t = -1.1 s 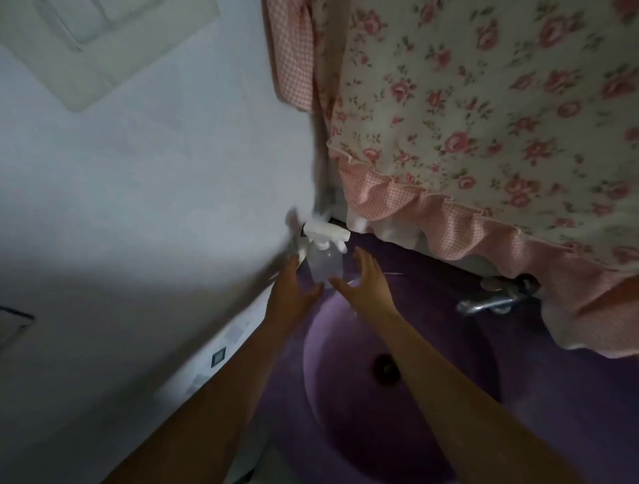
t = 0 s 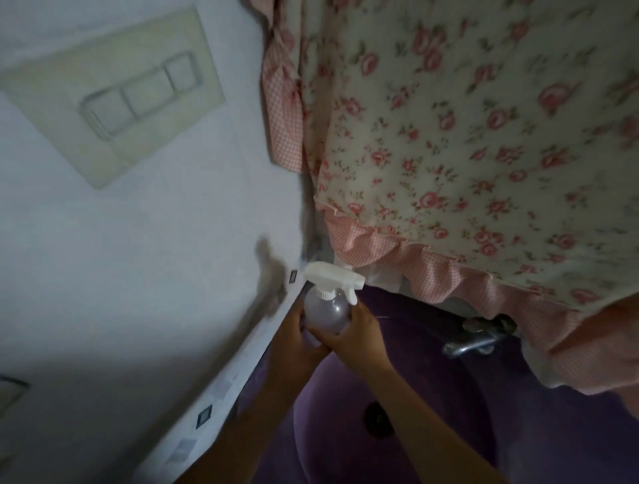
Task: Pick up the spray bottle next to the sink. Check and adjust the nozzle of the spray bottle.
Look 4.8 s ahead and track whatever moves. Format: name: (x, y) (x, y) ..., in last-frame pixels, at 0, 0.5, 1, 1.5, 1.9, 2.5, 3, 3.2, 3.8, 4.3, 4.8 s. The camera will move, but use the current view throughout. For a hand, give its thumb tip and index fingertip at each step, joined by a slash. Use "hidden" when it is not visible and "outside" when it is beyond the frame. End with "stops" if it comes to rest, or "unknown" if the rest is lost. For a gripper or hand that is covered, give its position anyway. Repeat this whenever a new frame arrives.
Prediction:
translucent spray bottle with white trigger: (326, 305) (361, 366) (391, 436) (398, 425) (377, 462) (366, 476) (374, 452) (389, 450) outside outside outside
right hand: (307, 327)/(333, 300) (340, 424)/(359, 327) outside/(444, 353) (420, 369)/(431, 366) (402, 400)/(403, 414) (384, 412)/(381, 426) (390, 402)/(398, 387) (457, 398)/(443, 354) unknown

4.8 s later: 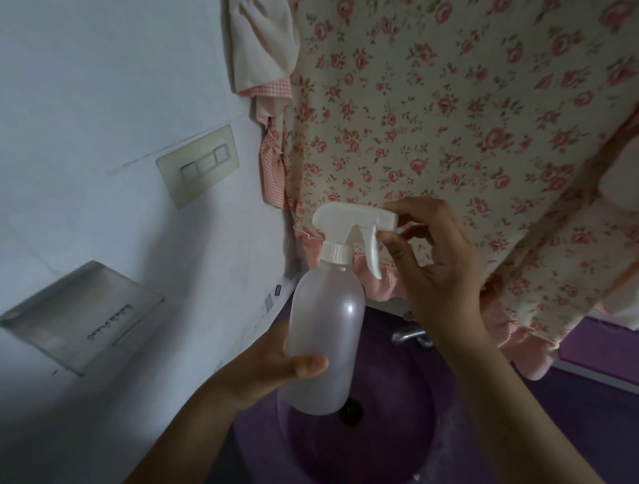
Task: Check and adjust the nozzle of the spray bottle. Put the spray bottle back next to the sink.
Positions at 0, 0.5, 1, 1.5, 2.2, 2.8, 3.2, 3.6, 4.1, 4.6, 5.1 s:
translucent spray bottle with white trigger: (327, 314) (337, 294) (319, 361) (311, 376) (308, 360) (309, 346) (311, 332) (309, 325) (286, 323) (292, 294) (300, 300)
left hand: (336, 361)/(345, 317) (355, 343)/(317, 286) (322, 408)/(299, 352) (312, 422)/(288, 369) (327, 402)/(296, 358) (329, 392)/(327, 355) (333, 375)/(320, 337) (326, 373)/(304, 322) (302, 359)/(283, 327) (301, 308)/(297, 296) (304, 320)/(298, 306)
right hand: (383, 229)/(388, 207) (353, 249)/(354, 251) (332, 321)/(338, 332) (321, 338)/(323, 349) (322, 315)/(321, 322) (300, 321)/(310, 289) (289, 341)/(304, 300) (286, 339)/(308, 303) (267, 345)/(286, 315) (281, 310)/(292, 291) (290, 312)/(302, 293)

